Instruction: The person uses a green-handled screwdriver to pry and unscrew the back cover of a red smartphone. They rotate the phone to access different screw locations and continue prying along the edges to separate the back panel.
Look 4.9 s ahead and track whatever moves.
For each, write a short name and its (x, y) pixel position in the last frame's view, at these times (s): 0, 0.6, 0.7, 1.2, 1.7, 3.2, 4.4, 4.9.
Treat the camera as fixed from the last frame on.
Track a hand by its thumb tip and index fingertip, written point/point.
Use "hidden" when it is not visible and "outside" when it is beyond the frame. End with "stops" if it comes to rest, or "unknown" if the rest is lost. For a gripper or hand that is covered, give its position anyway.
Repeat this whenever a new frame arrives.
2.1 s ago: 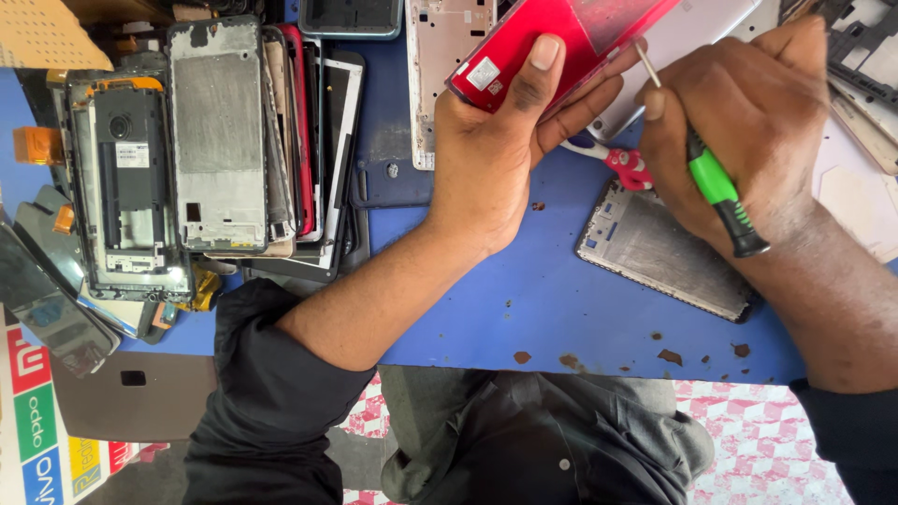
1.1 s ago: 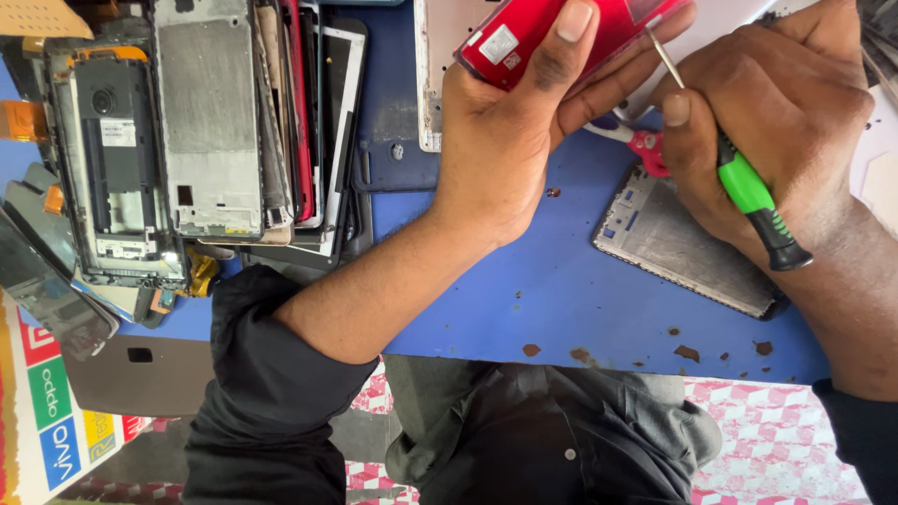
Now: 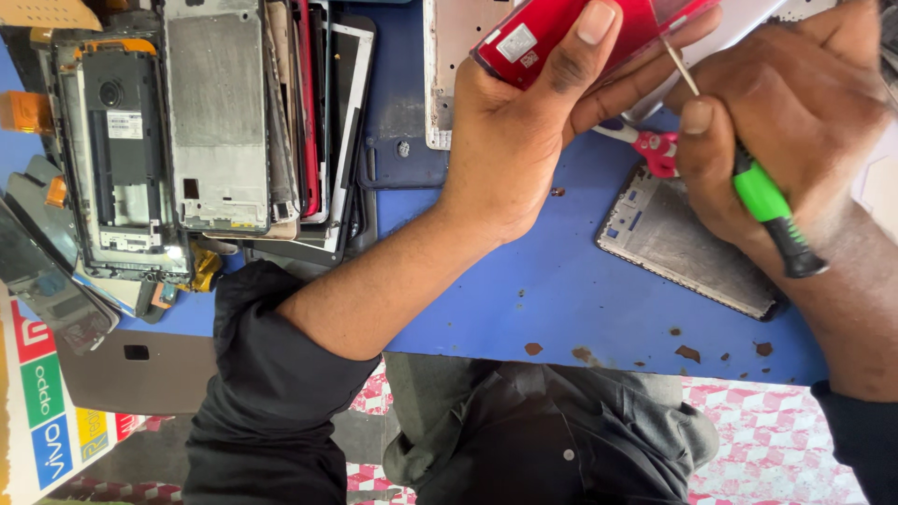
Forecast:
red smartphone back cover: (572, 11) (567, 11) (571, 11) (571, 11) (574, 12) (569, 15) (610, 14) (611, 11)
green-handled screwdriver: (754, 180) (747, 188) (760, 183) (764, 185) (756, 187) (732, 194) (741, 188) (751, 185)
right hand: (680, 110)/(687, 117) (703, 111)/(702, 119) (703, 114)/(703, 123) (703, 103)/(698, 119) (698, 119)/(708, 131) (687, 118)/(695, 124) (685, 110)/(688, 126) (677, 117)/(686, 129)

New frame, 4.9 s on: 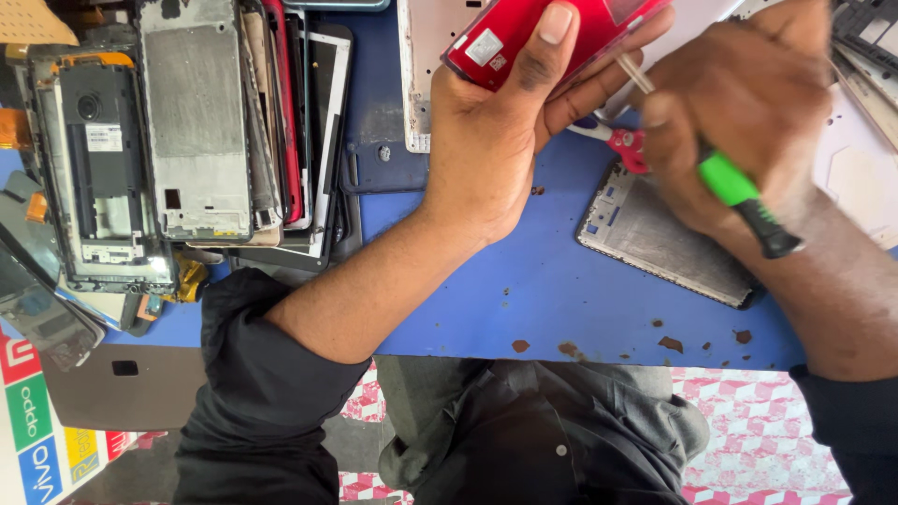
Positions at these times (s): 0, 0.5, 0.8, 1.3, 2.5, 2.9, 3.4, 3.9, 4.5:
green-handled screwdriver: (720, 171) (705, 174) (716, 171) (692, 180) (721, 154) (712, 166) (704, 167) (648, 182) (663, 184)
left hand: (546, 29)/(583, 5) (549, 24)/(586, 2) (549, 21)/(590, 3) (550, 24)/(585, 5) (555, 22)/(599, 8) (554, 26)/(594, 6) (555, 27)/(596, 15) (571, 39)/(598, 26) (554, 40)/(587, 26)
right hand: (647, 108)/(657, 120) (653, 102)/(659, 119) (658, 109)/(669, 124) (657, 101)/(671, 115) (667, 85)/(665, 105) (656, 92)/(668, 110) (646, 94)/(653, 104) (652, 112)/(669, 125) (649, 119)/(664, 120)

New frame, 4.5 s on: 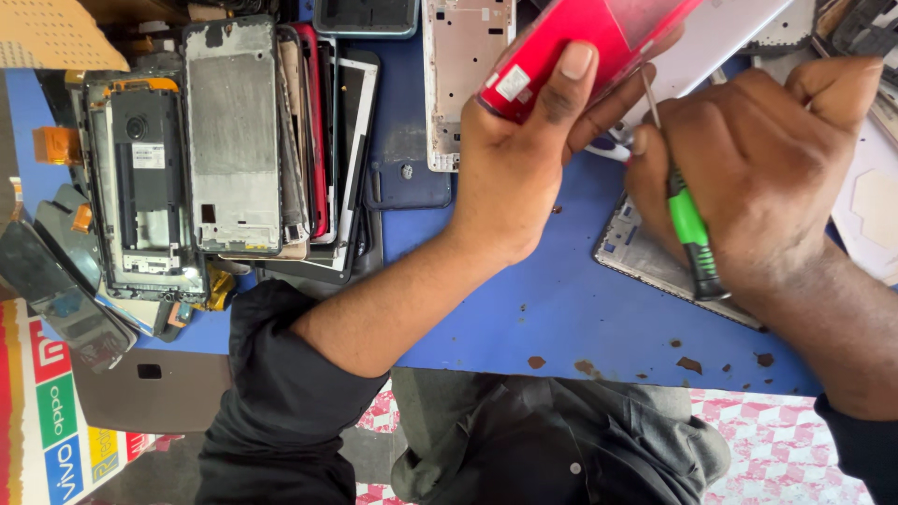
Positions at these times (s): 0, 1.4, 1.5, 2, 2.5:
red smartphone back cover: (589, 29) (591, 29) (592, 27) (588, 19) (585, 7)
green-handled screwdriver: (682, 205) (721, 195) (710, 202) (739, 172) (796, 217)
left hand: (575, 68)/(607, 53) (571, 60)/(607, 36) (570, 58)/(603, 33) (556, 41)/(591, 17) (554, 26)/(598, 14)
right hand: (668, 141)/(683, 142) (665, 130)/(664, 120) (666, 130)/(668, 124) (692, 123)/(702, 126) (766, 168)/(770, 45)

